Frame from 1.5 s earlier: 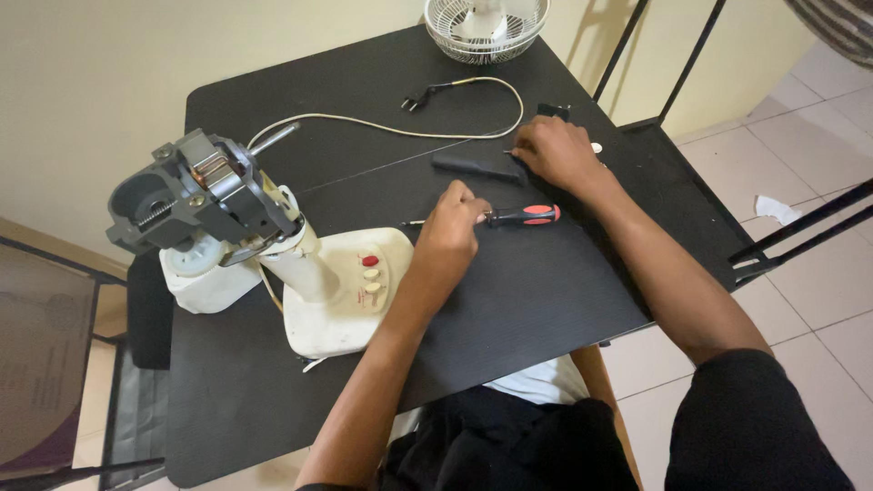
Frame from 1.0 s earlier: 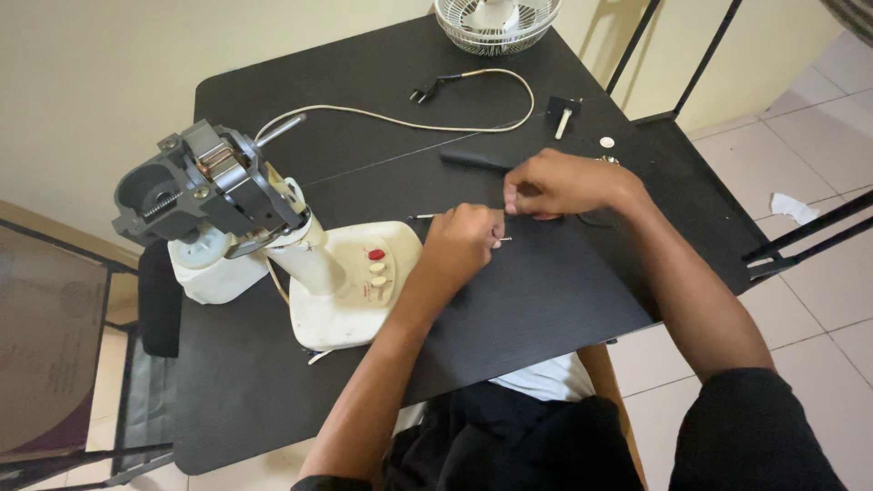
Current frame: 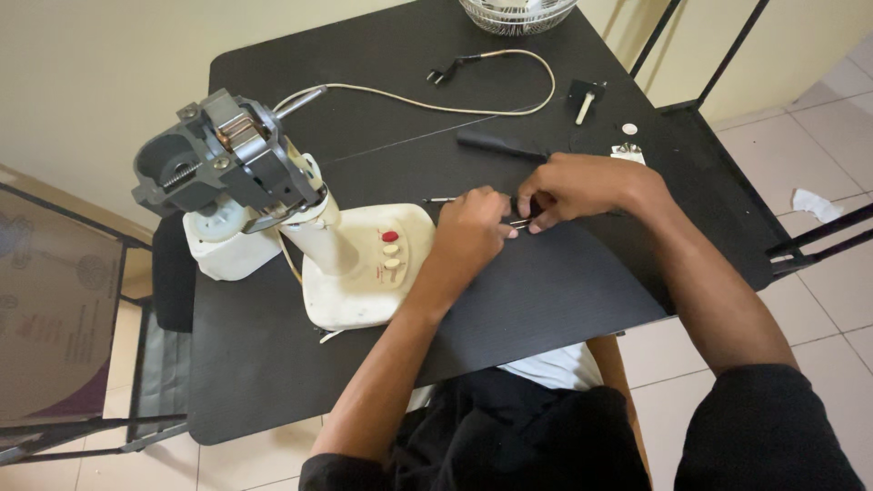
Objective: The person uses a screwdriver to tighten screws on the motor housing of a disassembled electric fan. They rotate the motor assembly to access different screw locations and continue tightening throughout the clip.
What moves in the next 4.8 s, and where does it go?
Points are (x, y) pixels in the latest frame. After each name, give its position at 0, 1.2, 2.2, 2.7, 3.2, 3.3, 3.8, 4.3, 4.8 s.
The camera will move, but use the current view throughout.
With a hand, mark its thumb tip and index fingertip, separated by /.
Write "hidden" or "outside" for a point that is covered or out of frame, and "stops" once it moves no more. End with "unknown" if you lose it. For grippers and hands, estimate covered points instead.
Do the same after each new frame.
black and red screwdriver: (513, 202) (512, 197) (487, 178) (442, 223) (445, 168) (447, 138) (447, 109) (442, 119) (435, 117)
white fan body with exposed motor: (306, 211) (306, 211) (306, 211) (284, 216) (278, 207) (275, 205) (278, 207) stops
long silver screw: (517, 228) (531, 240) stops
left hand: (516, 230)/(503, 214) (511, 211)/(499, 203) (310, 249)/(189, 270) (303, 195)/(153, 179) (275, 178)/(148, 150) (275, 171)/(148, 149) (275, 166)/(151, 139) (278, 162)/(152, 143) (285, 163)/(154, 147)
right hand: (538, 232)/(531, 216) (520, 212)/(524, 191) (498, 198)/(493, 177) (454, 235)/(450, 222) (464, 189)/(459, 157) (468, 162)/(460, 125) (488, 134)/(470, 93) (468, 149)/(455, 103) (469, 142)/(457, 98)

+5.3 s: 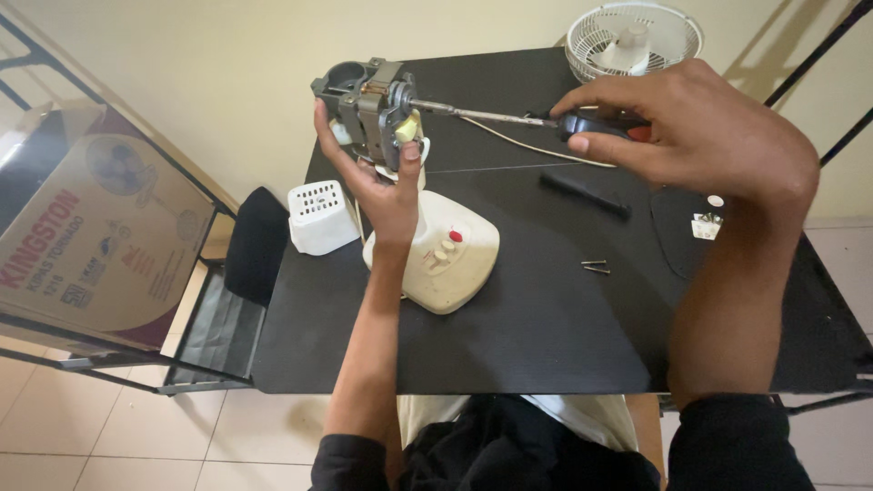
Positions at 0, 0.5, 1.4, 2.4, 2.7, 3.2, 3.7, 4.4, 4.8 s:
black and red screwdriver: (554, 124) (551, 122) (548, 119) (550, 123) (545, 128) (540, 151) (550, 125) stops
right hand: (575, 146)/(567, 113) (576, 142)/(571, 111) (581, 145)/(571, 111) (575, 154)/(559, 106) (570, 160)/(551, 121) (555, 176)/(538, 156) (584, 122)/(570, 80) (575, 138)/(608, 122) (577, 160)/(609, 110)

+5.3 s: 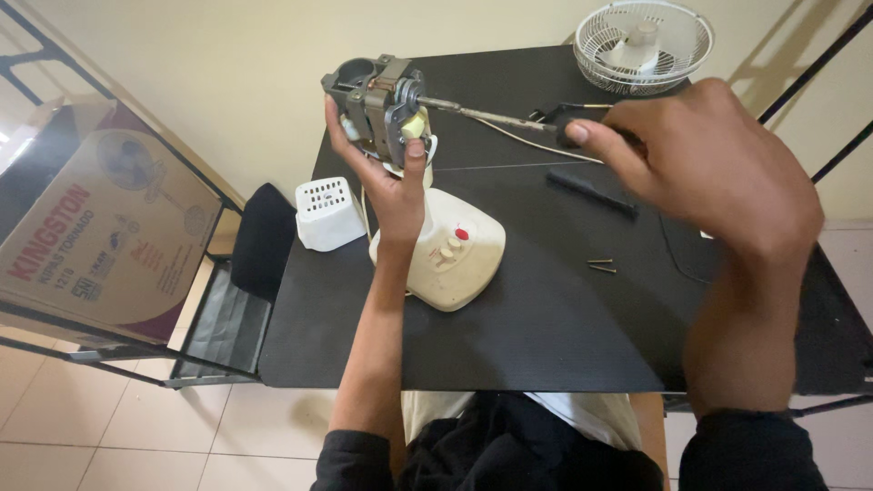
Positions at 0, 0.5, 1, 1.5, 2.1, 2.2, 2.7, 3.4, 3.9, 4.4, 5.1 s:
black and red screwdriver: (548, 128) (548, 119) (552, 112) (565, 100) (555, 116) (555, 111) (555, 110) (552, 108) (544, 120) (554, 115) (553, 115)
right hand: (579, 138)/(614, 139) (567, 151)/(611, 115) (619, 81)/(592, 98) (598, 122)/(640, 86) (582, 134)/(616, 106) (583, 137)/(618, 98) (589, 148)/(601, 100) (588, 142)/(620, 87) (579, 139)/(605, 114) (570, 151)/(602, 94) (582, 122)/(611, 114)

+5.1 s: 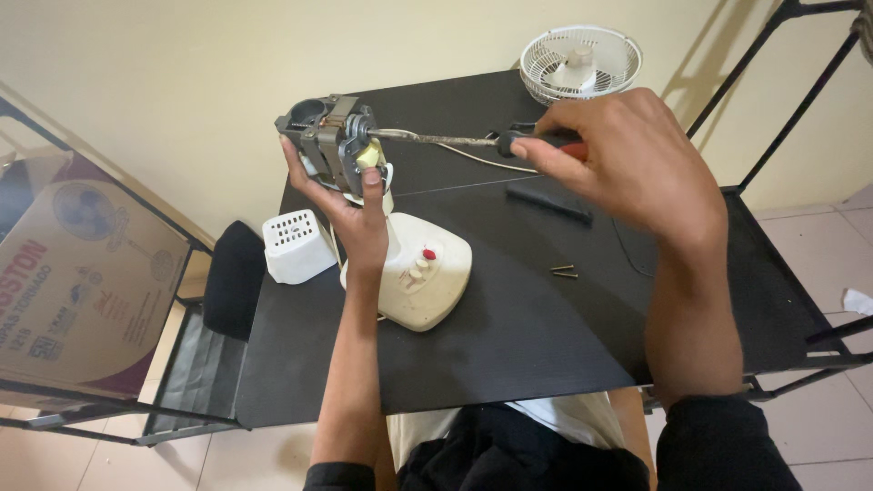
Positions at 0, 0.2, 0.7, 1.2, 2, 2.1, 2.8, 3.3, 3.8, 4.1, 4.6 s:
black and red screwdriver: (494, 142) (492, 149) (493, 151) (491, 152) (490, 146) (492, 144) (496, 148) (491, 160) (489, 153) (489, 140) (487, 149)
right hand: (519, 147)/(546, 138) (513, 175)/(541, 138) (505, 145)/(543, 153) (503, 158)/(536, 153) (502, 150)/(538, 149) (499, 160)/(535, 139) (496, 173)/(543, 146) (520, 169)/(514, 126) (548, 132)/(568, 172) (524, 160)/(553, 118) (525, 156)/(539, 143)

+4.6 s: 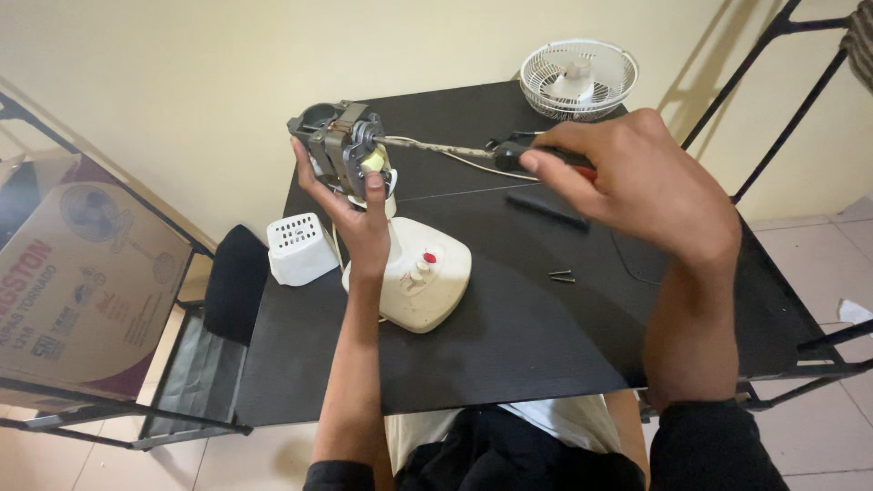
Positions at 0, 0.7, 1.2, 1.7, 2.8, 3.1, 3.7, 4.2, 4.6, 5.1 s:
right hand: (527, 161)/(541, 149) (529, 150)/(547, 157) (534, 173)/(538, 140) (529, 149)/(547, 151) (520, 176)/(538, 141) (516, 159)/(535, 140) (506, 172)/(530, 130) (502, 179)/(524, 137) (515, 165)/(518, 130) (534, 153)/(525, 121)

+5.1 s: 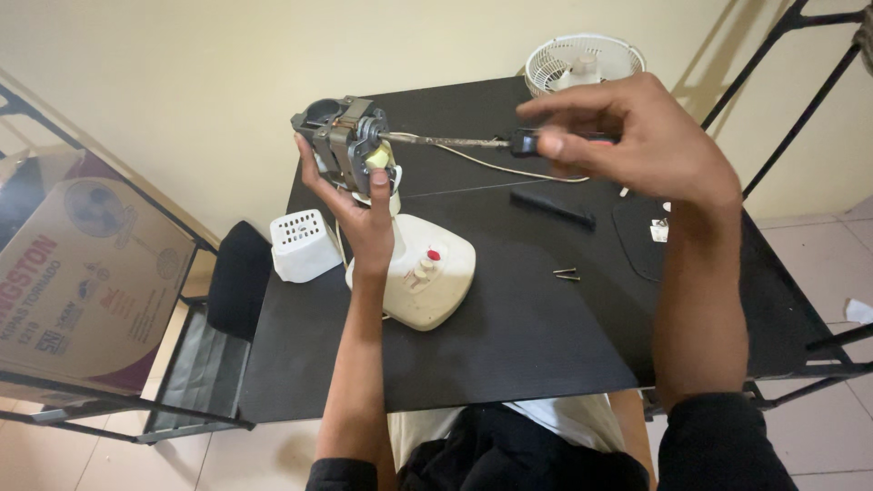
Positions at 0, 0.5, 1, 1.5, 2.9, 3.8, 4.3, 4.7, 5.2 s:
black and red screwdriver: (510, 143) (521, 135) (516, 132) (507, 136) (512, 139) (516, 137) (542, 139) (542, 146) (538, 155)
left hand: (381, 173)/(298, 143) (382, 170)/(301, 139) (381, 168)/(302, 143) (378, 171)/(294, 142) (383, 173)/(298, 142) (379, 167)/(299, 132) (415, 318)/(414, 293) (458, 350)/(454, 326) outside/(568, 465)
right hand: (542, 146)/(532, 113) (579, 138)/(555, 119) (557, 137)/(590, 118) (553, 143)/(562, 135) (551, 139)/(559, 128) (552, 138)/(559, 130) (580, 131)/(592, 128) (581, 132)/(586, 129) (568, 143)/(577, 143)

